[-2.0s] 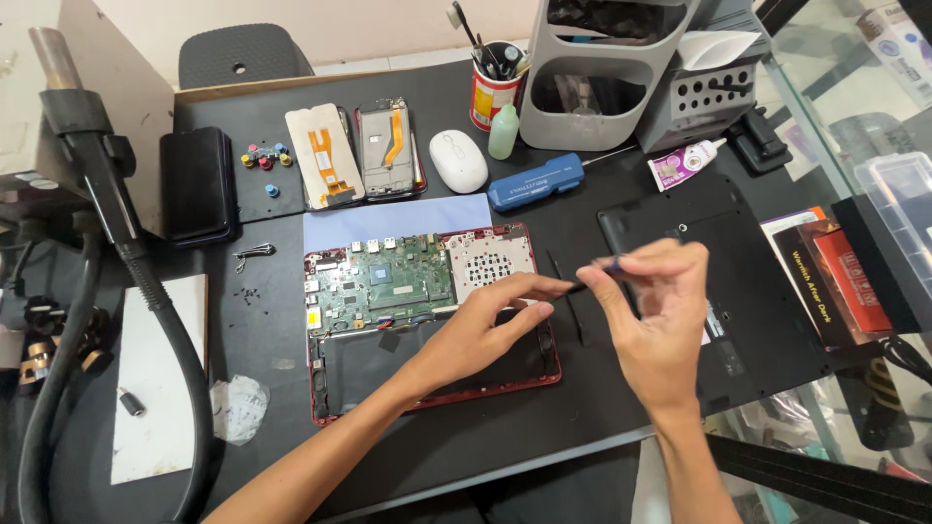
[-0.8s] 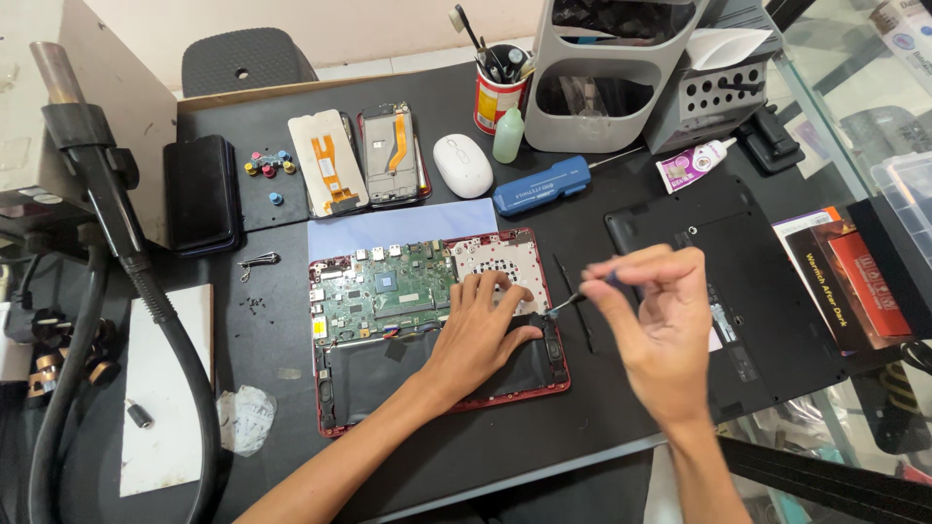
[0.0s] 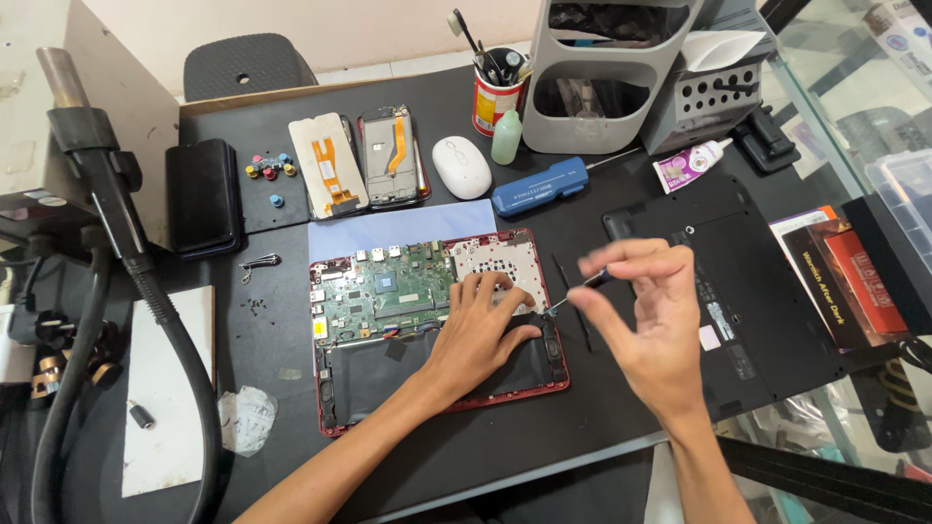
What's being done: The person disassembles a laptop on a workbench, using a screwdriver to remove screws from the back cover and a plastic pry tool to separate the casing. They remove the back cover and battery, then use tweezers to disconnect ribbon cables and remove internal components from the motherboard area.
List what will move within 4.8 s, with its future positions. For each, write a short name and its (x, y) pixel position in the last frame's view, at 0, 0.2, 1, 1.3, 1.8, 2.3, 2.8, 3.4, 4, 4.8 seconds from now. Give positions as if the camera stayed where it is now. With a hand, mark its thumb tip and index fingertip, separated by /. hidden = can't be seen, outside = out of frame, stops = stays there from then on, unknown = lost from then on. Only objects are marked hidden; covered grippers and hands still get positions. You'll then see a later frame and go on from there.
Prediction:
blue-capped precision screwdriver: (580, 290) (578, 294) (619, 282) (587, 290) (580, 295) (597, 263) (446, 284) (310, 326) (277, 332) (276, 321)
left hand: (538, 333)/(528, 303) (538, 334)/(529, 303) (528, 315)/(523, 304) (531, 318)/(522, 307) (530, 316)/(520, 307) (483, 312)/(467, 304) (236, 322)/(248, 308) (266, 321)/(249, 315) (276, 341)/(294, 324) (298, 345)/(314, 320)
right hand: (581, 299)/(619, 272) (590, 300)/(614, 277) (645, 270)/(684, 250) (556, 312)/(579, 260) (546, 317)/(567, 274) (590, 274)/(583, 272) (436, 298)/(428, 268) (335, 324)/(334, 290) (295, 350)/(295, 314) (302, 327)/(300, 304)

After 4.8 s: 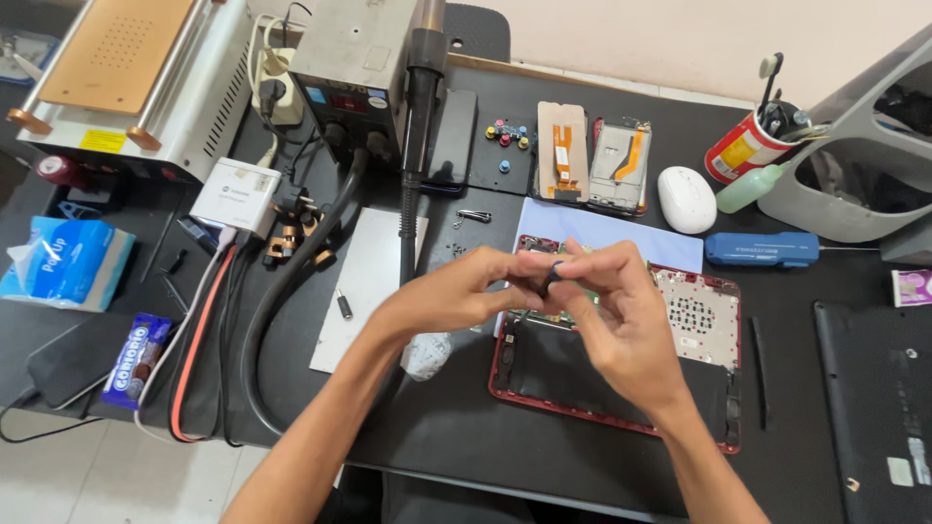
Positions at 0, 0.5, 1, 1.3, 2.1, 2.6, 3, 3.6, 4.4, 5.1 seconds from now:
blue-capped precision screwdriver: (545, 284) (544, 282) (544, 292) (533, 301) (761, 245) (810, 367) (836, 370) stops
black laptop battery: (590, 373) (590, 373) (590, 373) (590, 373) (590, 373) (590, 373) (590, 373) (610, 385) (636, 387) (787, 441)
left hand: (539, 310)/(557, 293) (544, 312)/(529, 291) (536, 343)/(527, 286) (500, 339)/(508, 305) (473, 254)/(463, 248) (472, 259)/(453, 250) (538, 320)/(554, 296) (578, 381)/(569, 330) (592, 371)/(594, 329) (723, 443)/(753, 440)
right hand: (554, 297)/(573, 277) (532, 302)/(564, 273) (540, 303)/(561, 282) (545, 303)/(563, 275) (764, 242)/(832, 209) (794, 319)/(802, 291) (738, 319)/(728, 306) (652, 372)/(664, 357) (662, 396)/(692, 381) outside/(824, 439)

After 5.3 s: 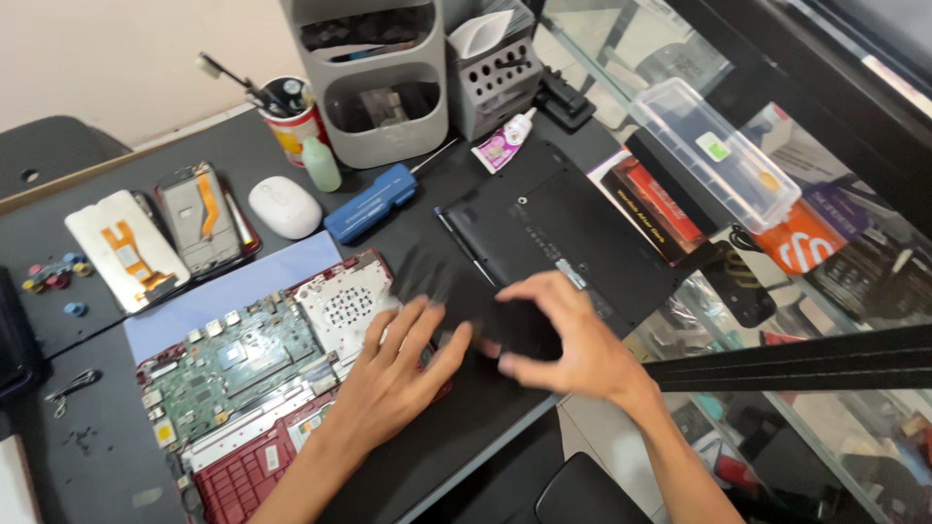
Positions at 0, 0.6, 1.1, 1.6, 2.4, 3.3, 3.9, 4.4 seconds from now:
black laptop battery: (481, 309) (566, 216) (578, 244) stops
left hand: (443, 370)/(461, 331) (479, 373)/(476, 336) (342, 398)/(324, 374) (280, 402)/(278, 393) (326, 430)/(303, 389) (306, 427)/(314, 399) (346, 449)/(347, 437) (242, 424)/(253, 410)
right hand: (507, 368)/(507, 297) (564, 259)/(590, 221) (424, 287)/(427, 261) (328, 335)/(321, 326) (346, 385)/(335, 371) (347, 368)/(348, 376) (344, 371)/(355, 387) (419, 275)/(420, 261)

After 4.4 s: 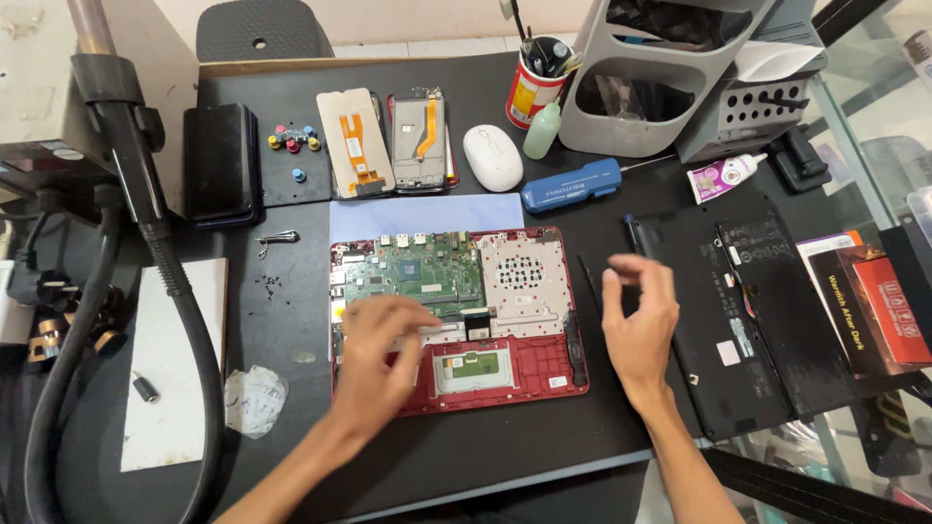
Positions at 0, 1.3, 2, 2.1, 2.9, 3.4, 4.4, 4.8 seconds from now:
blue-capped precision screwdriver: (638, 247) (610, 312) (610, 313) (611, 312) (613, 303) stops
left hand: (414, 334)/(430, 327) (331, 310)/(328, 279) (339, 322)/(341, 291) (347, 324)/(343, 295) (339, 333)/(341, 324) (344, 336)/(345, 327) (346, 340)/(347, 327) (351, 329)/(346, 321)
right hand: (610, 272)/(616, 260) (607, 285)/(591, 308) (603, 286)/(597, 305) (605, 287)/(604, 301) (417, 334)/(414, 325) (364, 337)/(363, 326) stops

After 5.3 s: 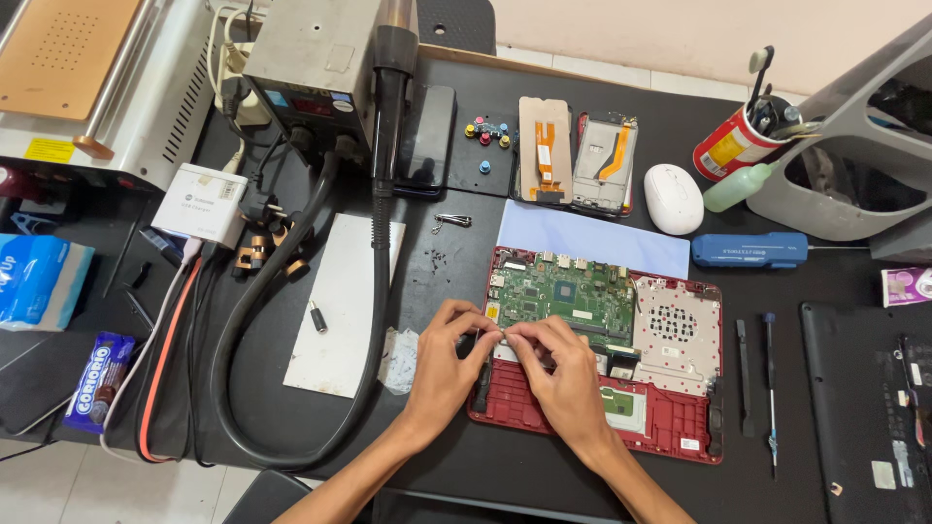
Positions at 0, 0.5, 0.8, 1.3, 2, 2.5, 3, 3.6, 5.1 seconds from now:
left hand: (497, 335)/(492, 327) (474, 318)/(477, 313) (476, 322)/(482, 316) (479, 328)/(486, 322) (499, 357)/(485, 329) (503, 348)/(488, 328) (498, 347)/(481, 328) (499, 351)/(483, 333) (579, 368)/(574, 359)
right hand: (511, 342)/(511, 333) (504, 351)/(508, 334) (500, 355)/(507, 339) (500, 342)/(511, 334) (501, 335)/(508, 324) (524, 351)/(530, 338) (520, 360)/(526, 346) (521, 355)/(523, 347) (831, 113)/(837, 112)

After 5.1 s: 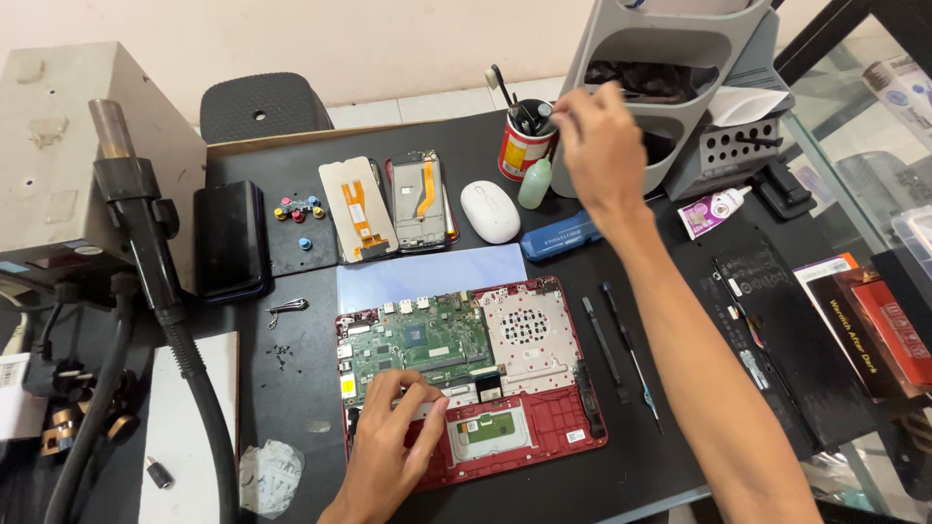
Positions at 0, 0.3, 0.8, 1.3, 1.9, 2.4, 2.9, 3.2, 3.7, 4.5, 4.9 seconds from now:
metal tweezers: (561, 119) (637, 108) (424, 374) (433, 406) (427, 416) (430, 410) (480, 410) (477, 407) (475, 406) (502, 407) (504, 401)
left hand: (439, 407)/(432, 399) (438, 403)/(431, 396) (337, 421)/(323, 400) (361, 502)/(350, 400) (367, 507)/(355, 404) (370, 516)/(356, 403) stops
right hand: (554, 113)/(558, 110) (663, 75)/(660, 82) (435, 400)/(428, 396) (416, 427)/(402, 412) (412, 433)/(406, 419) (416, 429)/(412, 418) (457, 428)/(456, 408) (458, 426)/(456, 406) (459, 421)/(459, 407) (483, 421)/(482, 403) (481, 415)/(480, 405)

